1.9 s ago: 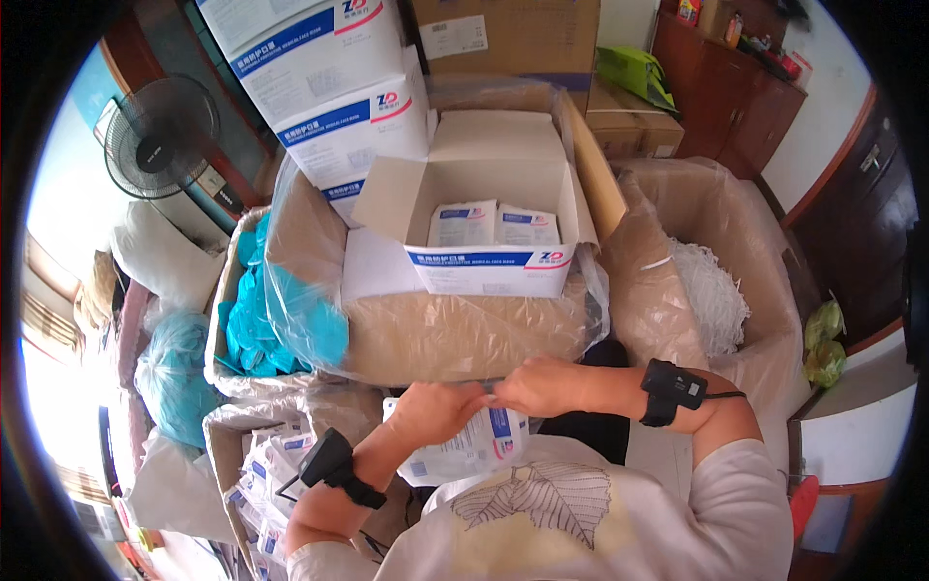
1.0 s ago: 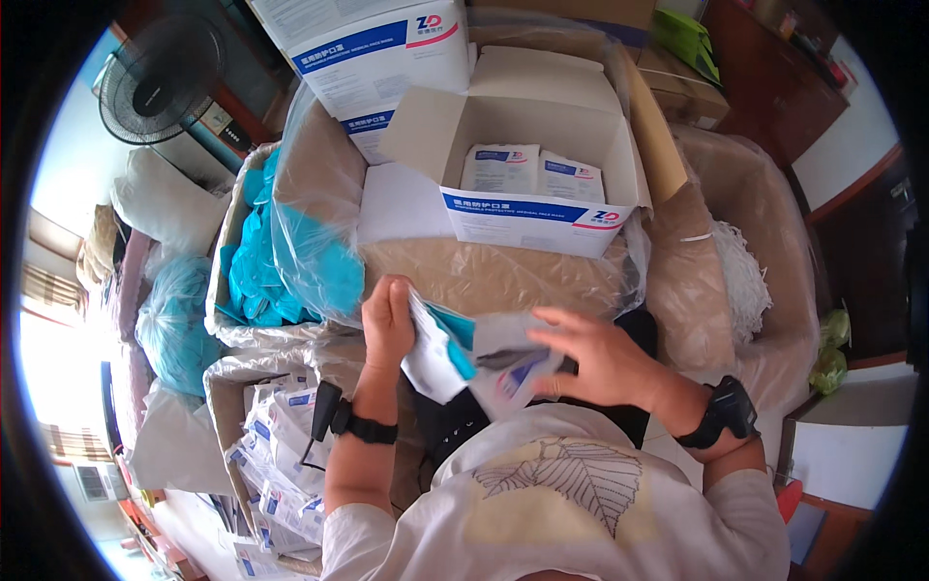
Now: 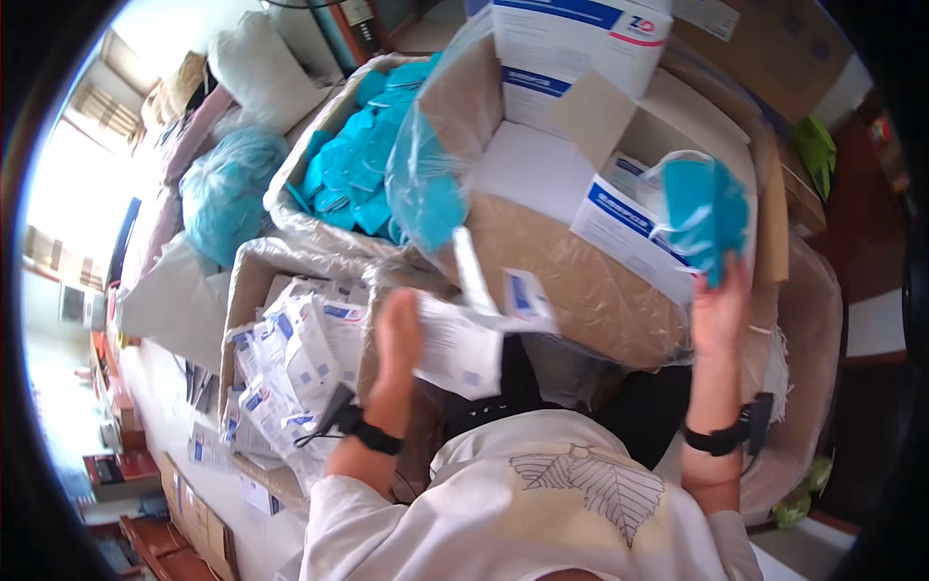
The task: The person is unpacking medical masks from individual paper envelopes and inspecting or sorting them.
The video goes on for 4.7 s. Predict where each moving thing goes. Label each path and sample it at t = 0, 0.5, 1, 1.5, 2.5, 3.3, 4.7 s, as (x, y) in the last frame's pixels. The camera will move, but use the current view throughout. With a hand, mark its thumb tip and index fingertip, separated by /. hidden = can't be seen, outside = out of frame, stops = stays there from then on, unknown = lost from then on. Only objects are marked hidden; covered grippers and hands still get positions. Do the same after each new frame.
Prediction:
white paper mask envelopes: (464, 340) (295, 339) hidden hidden hidden hidden hidden
bunch of teal masks: (704, 215) (678, 279) (639, 282) (582, 281) (659, 308) (627, 343) (514, 391)
left hand: (408, 295)/(412, 299) (279, 332)/(247, 323) (367, 367)/(365, 355) (527, 335)/(515, 266) (610, 271)/(611, 278) (636, 322)/(640, 299) (597, 402)/(610, 345)
right hand: (733, 255)/(729, 243) (709, 293)/(701, 269) (676, 291)/(671, 269) (631, 301)/(625, 283) (688, 353)/(686, 328) (651, 354)/(651, 344) (605, 375)/(593, 380)

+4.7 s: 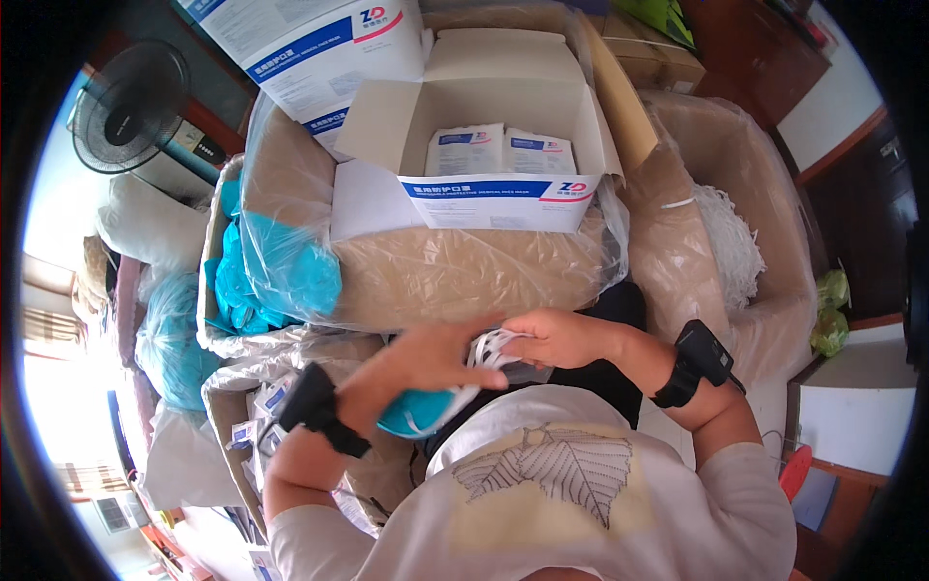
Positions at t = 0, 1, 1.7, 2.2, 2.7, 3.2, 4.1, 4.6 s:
bunch of teal masks: (424, 404) (462, 404) (468, 404) (469, 412) (448, 447) (435, 435) (452, 421) (442, 436)
left hand: (501, 380)/(499, 317) (480, 345)/(477, 371) (481, 339)/(502, 339) (477, 334)/(489, 348) (495, 402)/(497, 413) (475, 351)/(483, 371) (453, 333)/(469, 335) (503, 392)/(492, 374)
right hand: (506, 349)/(502, 357) (508, 337)/(503, 351) (505, 358)/(491, 364) (494, 372)/(496, 384) (562, 419)/(566, 424) (516, 323)/(512, 338) (475, 361)/(483, 357) (497, 385)/(499, 391)

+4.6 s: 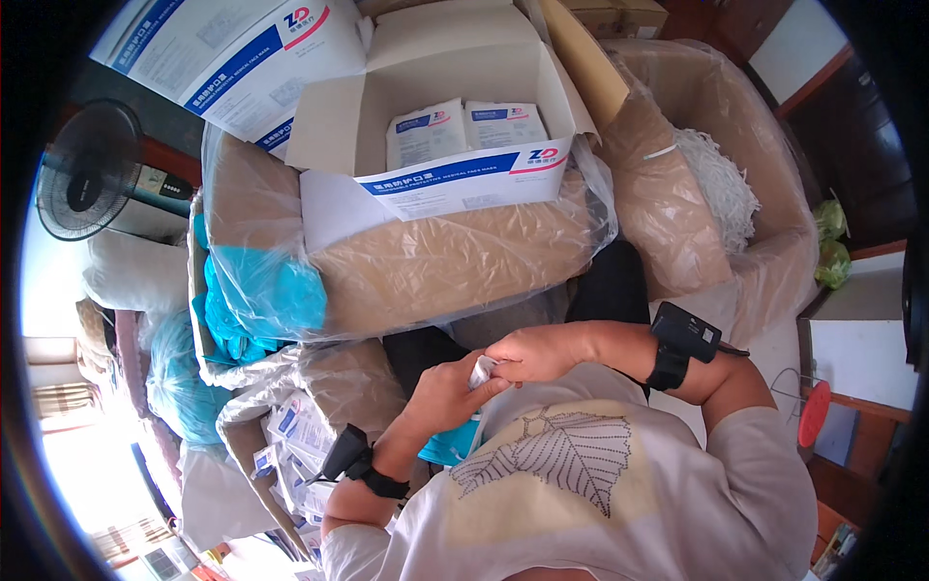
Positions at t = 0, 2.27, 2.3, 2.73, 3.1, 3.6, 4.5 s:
bunch of teal masks: (450, 437) (435, 338) (435, 337) (439, 315) (429, 300) (395, 290) (431, 303)
left hand: (505, 382)/(491, 363) (359, 281)/(361, 270) (360, 284)/(365, 273) (430, 331)/(450, 310) (434, 313)/(426, 294) (388, 304)/(397, 282) (420, 311)/(438, 300)
right hand: (497, 376)/(501, 381) (451, 334)/(440, 321) (452, 328)/(443, 316) (482, 305)/(471, 291) (499, 291)/(491, 278) (485, 316)/(476, 282) (472, 293)/(475, 317)

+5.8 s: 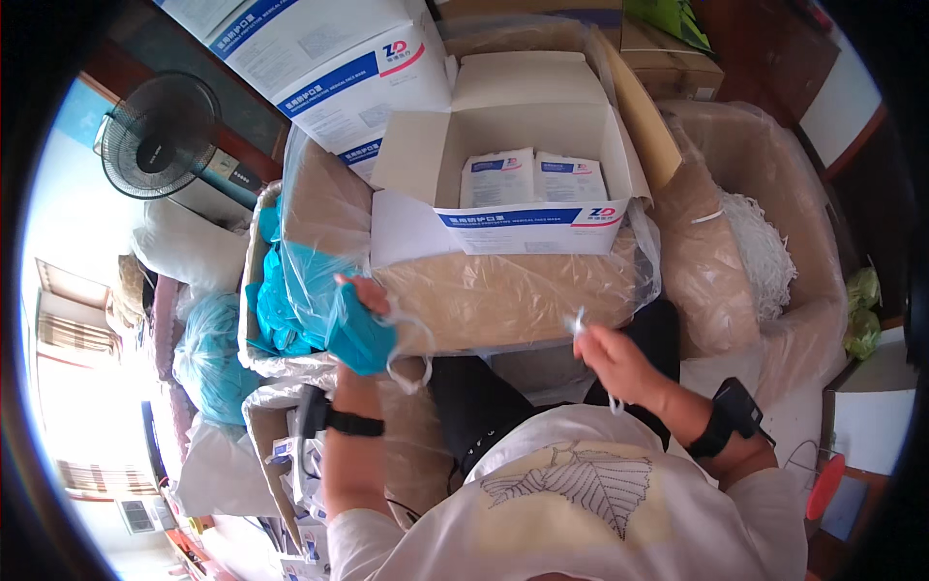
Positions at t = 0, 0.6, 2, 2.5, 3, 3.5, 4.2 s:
bunch of teal masks: (359, 331) (425, 379) (445, 360) (440, 355) (421, 323) (261, 333) (273, 295)
white elastic mask straps: (588, 341) (467, 336) (497, 359) (442, 401) (425, 368) (574, 306) hidden
left hand: (332, 278)/(356, 304) (406, 307)/(433, 342) (433, 303)/(428, 313) (441, 306)/(438, 315) (415, 278)/(412, 288) (228, 347)/(249, 331) (273, 291)/(259, 297)
right hand: (578, 345)/(582, 350) (461, 355)/(464, 323) (493, 357)/(497, 355) (452, 398)/(468, 389) (446, 383)/(452, 370) (587, 297)/(569, 306) (683, 116)/(689, 131)

